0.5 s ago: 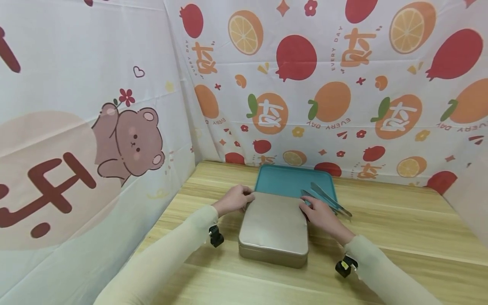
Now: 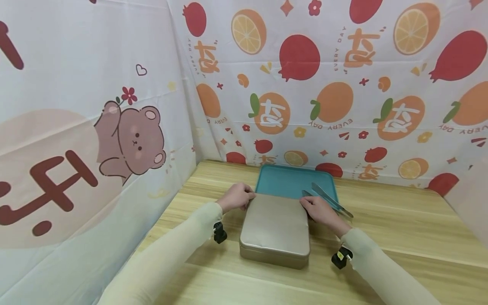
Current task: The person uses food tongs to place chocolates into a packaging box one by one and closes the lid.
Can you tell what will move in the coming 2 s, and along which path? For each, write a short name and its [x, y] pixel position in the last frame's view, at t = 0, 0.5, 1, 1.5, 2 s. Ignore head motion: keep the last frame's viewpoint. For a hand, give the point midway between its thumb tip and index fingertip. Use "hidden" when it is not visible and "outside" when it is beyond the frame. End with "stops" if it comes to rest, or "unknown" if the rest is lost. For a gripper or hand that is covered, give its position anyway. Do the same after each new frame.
left hand: [243, 198] [242, 197] [238, 205] [227, 245] [229, 247]
right hand: [292, 206] [290, 207] [296, 214] [297, 258] [295, 262]

